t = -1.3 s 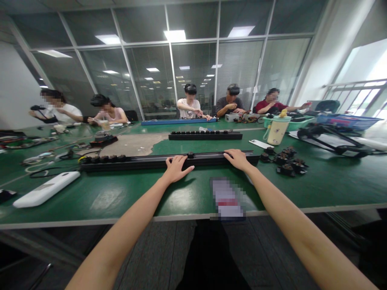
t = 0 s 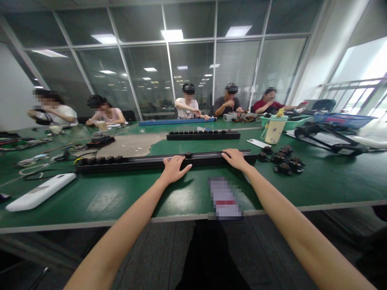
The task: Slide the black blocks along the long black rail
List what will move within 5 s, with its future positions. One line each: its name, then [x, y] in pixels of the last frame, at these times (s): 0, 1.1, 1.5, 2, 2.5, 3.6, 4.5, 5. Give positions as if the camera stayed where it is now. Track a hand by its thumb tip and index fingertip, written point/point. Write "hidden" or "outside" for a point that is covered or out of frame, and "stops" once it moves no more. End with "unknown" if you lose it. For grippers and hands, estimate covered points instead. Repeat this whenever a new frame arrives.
right hand: [223, 154]/[221, 152] [223, 154]/[222, 152] [223, 154]/[222, 152] [222, 154]/[221, 152] [204, 160]/[200, 157] [203, 161]/[199, 157] [207, 161]/[200, 158] [207, 160]/[201, 158]

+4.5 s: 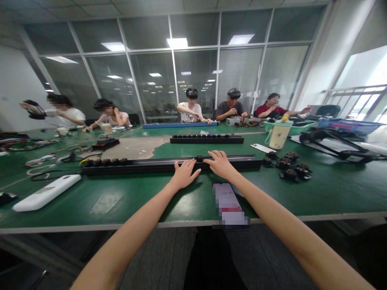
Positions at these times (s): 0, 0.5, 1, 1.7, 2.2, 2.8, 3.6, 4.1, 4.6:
right hand: [211, 165]/[204, 162] [211, 164]/[205, 161] [210, 164]/[205, 162] [210, 163]/[207, 164] [209, 163]/[209, 165] stops

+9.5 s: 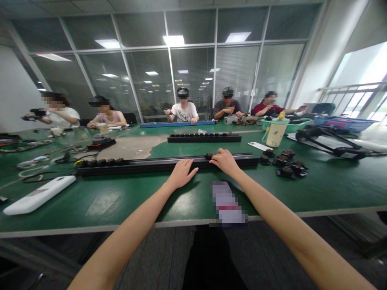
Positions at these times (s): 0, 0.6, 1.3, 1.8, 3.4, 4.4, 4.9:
black socket block: [119, 161] [119, 161] [119, 161] [119, 161] [122, 161] [127, 161] [133, 161]
left hand: [198, 169]/[196, 161] [197, 169]/[196, 161] [197, 169]/[195, 161] [189, 165]/[187, 159] [128, 160]/[118, 161] [133, 160]/[120, 155] [138, 160]/[125, 157]

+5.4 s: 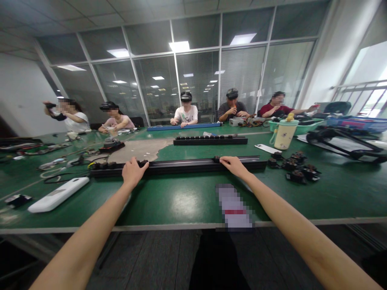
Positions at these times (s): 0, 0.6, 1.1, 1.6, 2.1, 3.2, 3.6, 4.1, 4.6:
black socket block: [143, 164] [144, 163] [145, 164] [147, 163] [149, 163] [152, 163] [154, 163] stops
left hand: [148, 163]/[135, 159] [148, 163]/[135, 159] [150, 163]/[138, 161] [151, 163]/[141, 162] [153, 163]/[143, 162] [155, 163]/[145, 162] [158, 163]/[148, 161] [161, 163]/[151, 160] [161, 163]/[151, 161]

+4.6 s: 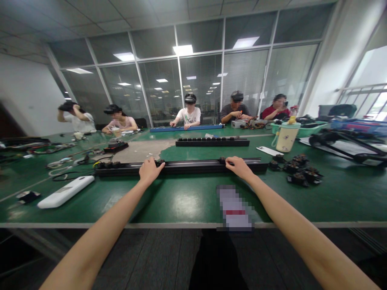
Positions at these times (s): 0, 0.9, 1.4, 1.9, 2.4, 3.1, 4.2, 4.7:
black socket block: [223, 160] [223, 161] [224, 160] [225, 160] [227, 160] [229, 160] [233, 158] [234, 159]
right hand: [227, 164]/[226, 167] [228, 164]/[228, 166] [228, 164]/[228, 165] [229, 164]/[229, 165] [231, 163]/[231, 165] [232, 163]/[233, 165] [228, 161]/[232, 158] [229, 160]/[231, 160]

